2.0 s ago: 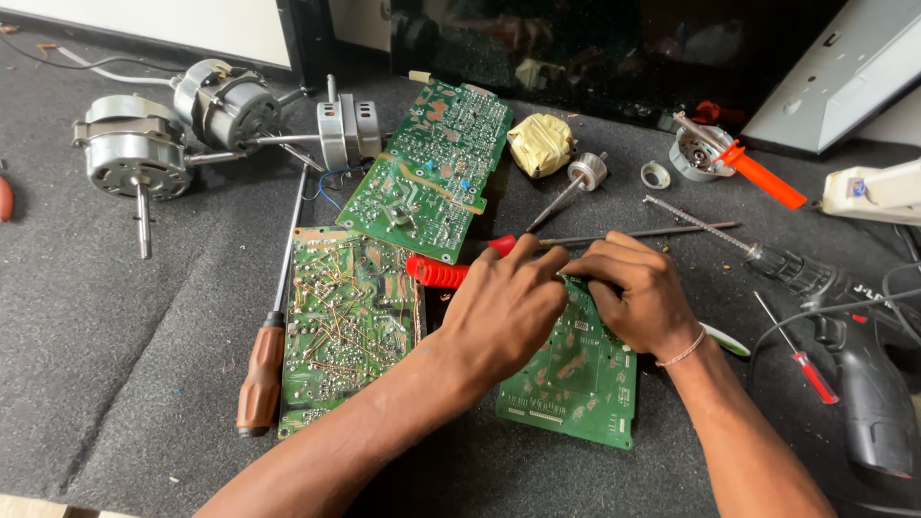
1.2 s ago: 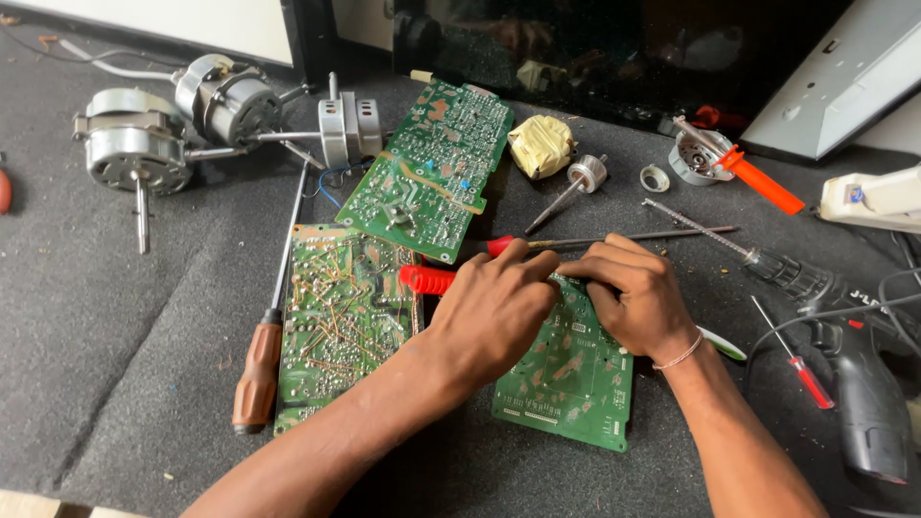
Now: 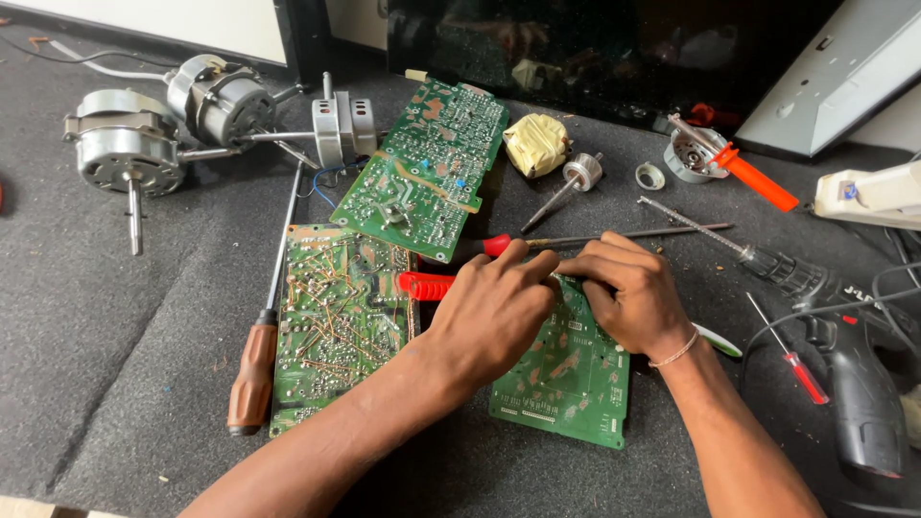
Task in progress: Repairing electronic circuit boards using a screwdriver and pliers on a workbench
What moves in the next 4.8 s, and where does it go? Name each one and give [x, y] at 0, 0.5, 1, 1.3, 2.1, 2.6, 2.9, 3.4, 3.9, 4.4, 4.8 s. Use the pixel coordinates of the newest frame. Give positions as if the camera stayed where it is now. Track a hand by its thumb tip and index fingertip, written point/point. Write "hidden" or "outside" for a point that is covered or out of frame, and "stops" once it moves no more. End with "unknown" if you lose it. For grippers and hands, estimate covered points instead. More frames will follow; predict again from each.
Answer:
red utility knife: [437, 288] [438, 287] [445, 290] [443, 286] [397, 306] [499, 234] [380, 345] [386, 354] stops
green and white toothbrush: [717, 340] [717, 340] [717, 340] [717, 340] [717, 340] [717, 340] [717, 340] [684, 253] [635, 268] [623, 271] [630, 267]
left hand: [531, 301]/[536, 306] [532, 299]/[539, 303] [537, 306]/[542, 309] [536, 305]/[541, 307] [511, 269]/[537, 262] [503, 265]/[505, 253] [523, 323]/[505, 292] [525, 341]/[522, 276] [523, 340]/[519, 284] [524, 342]/[523, 277] [524, 336]/[524, 273]
right hand: [585, 274]/[556, 275] [584, 271]/[556, 274] [585, 270]/[564, 279] [585, 270]/[565, 279] [592, 268]/[557, 265] [660, 238]/[619, 234] [658, 326]/[648, 291] [689, 276]/[679, 259] [657, 286]/[622, 253] [637, 282]/[606, 267] [645, 277]/[612, 258]

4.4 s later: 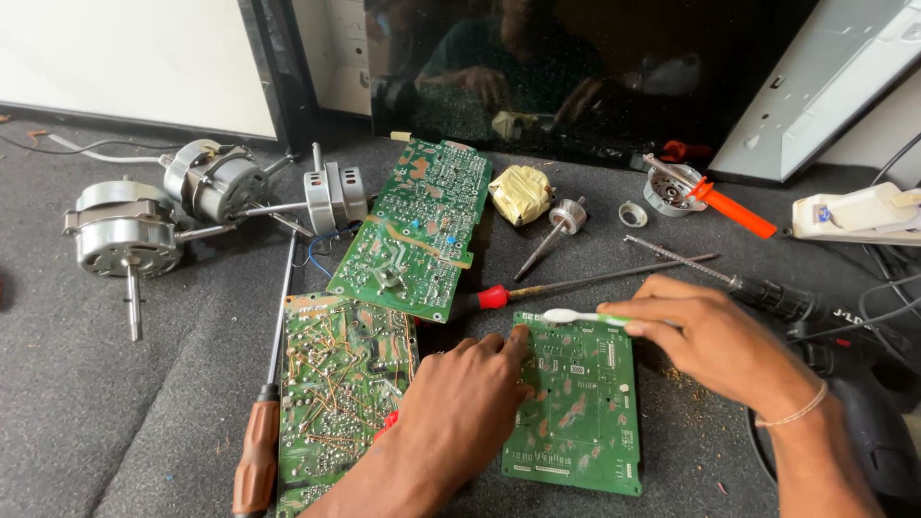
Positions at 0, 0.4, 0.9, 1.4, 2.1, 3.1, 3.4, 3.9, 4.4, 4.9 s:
red utility knife: [390, 422] [389, 419] [391, 414] [385, 417] [532, 346] [532, 361] [527, 413] [542, 471] [551, 473] [554, 445]
green and white toothbrush: [616, 319] [622, 315] [659, 291] [659, 285] [687, 279] stops
left hand: [527, 396]/[519, 331] [527, 390]/[520, 327] [508, 374]/[520, 333] [522, 382]/[509, 332] [544, 356]/[555, 310] [576, 363]/[580, 356] [580, 356]/[594, 359] [607, 409]/[649, 474] [615, 406]/[647, 496] [604, 394]/[644, 431]
right hand: [631, 327]/[600, 313] [639, 321]/[604, 305] [668, 301]/[647, 282] [659, 296]/[646, 281] [617, 297]/[596, 294] [625, 323]/[625, 328] [622, 331]/[610, 323] [641, 392]/[626, 388] [678, 415]/[632, 414] [635, 363]/[646, 368]

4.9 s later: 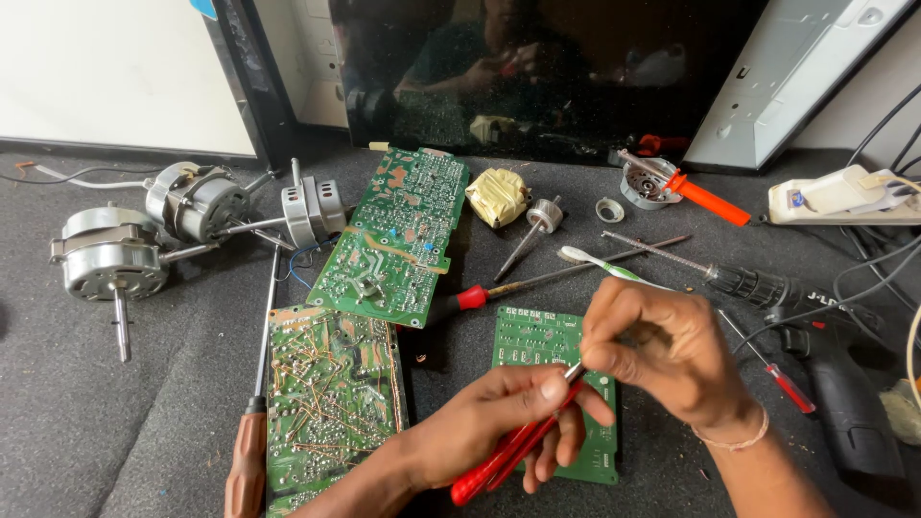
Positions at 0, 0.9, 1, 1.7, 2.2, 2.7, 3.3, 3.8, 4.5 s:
red utility knife: [518, 439] [527, 431] [526, 431] [519, 419] [510, 403] [519, 391] [519, 370] [492, 370] [456, 369]
left hand: [564, 387]/[607, 421] [558, 388]/[610, 431] [556, 387]/[608, 431] [547, 373]/[603, 418] [534, 338]/[590, 383] [542, 337]/[561, 336] [551, 366]/[545, 353] [563, 393]/[570, 363] [552, 402]/[582, 376]
right hand: [589, 356]/[602, 361] [610, 321]/[601, 343] [609, 328]/[593, 344] [595, 340]/[574, 328] [578, 321]/[572, 318] [578, 306]/[565, 291] [580, 344]/[563, 318] [594, 344]/[573, 319] [583, 347]/[555, 314]

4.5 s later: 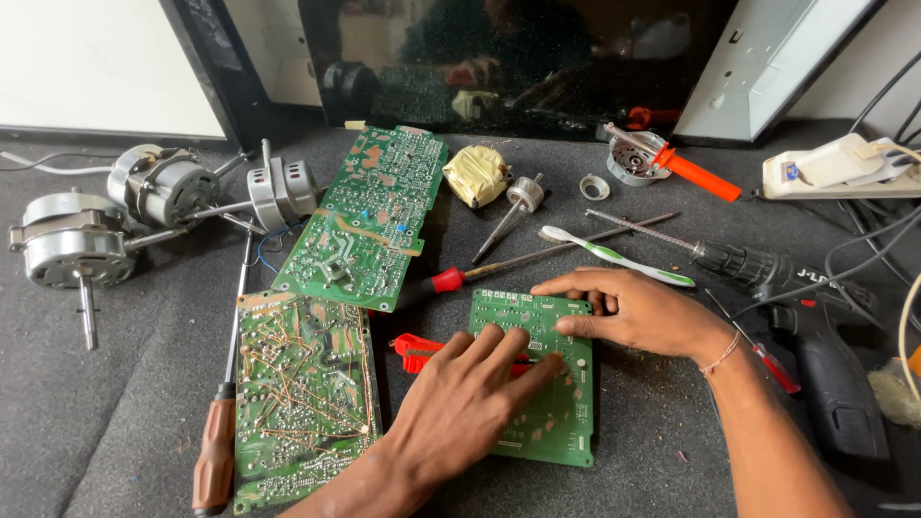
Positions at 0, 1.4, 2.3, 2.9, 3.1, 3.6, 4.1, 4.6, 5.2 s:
red utility knife: [423, 354] [422, 342] [427, 361] [431, 371] [430, 374] [429, 373] [429, 373] [422, 365] [419, 369]
left hand: [522, 387]/[553, 360] [527, 373]/[542, 355] [534, 378]/[551, 348] [538, 388]/[551, 352] [539, 388]/[550, 352] [538, 386]/[551, 350] [538, 386]/[549, 349] [531, 377]/[544, 340] [521, 385]/[543, 351]

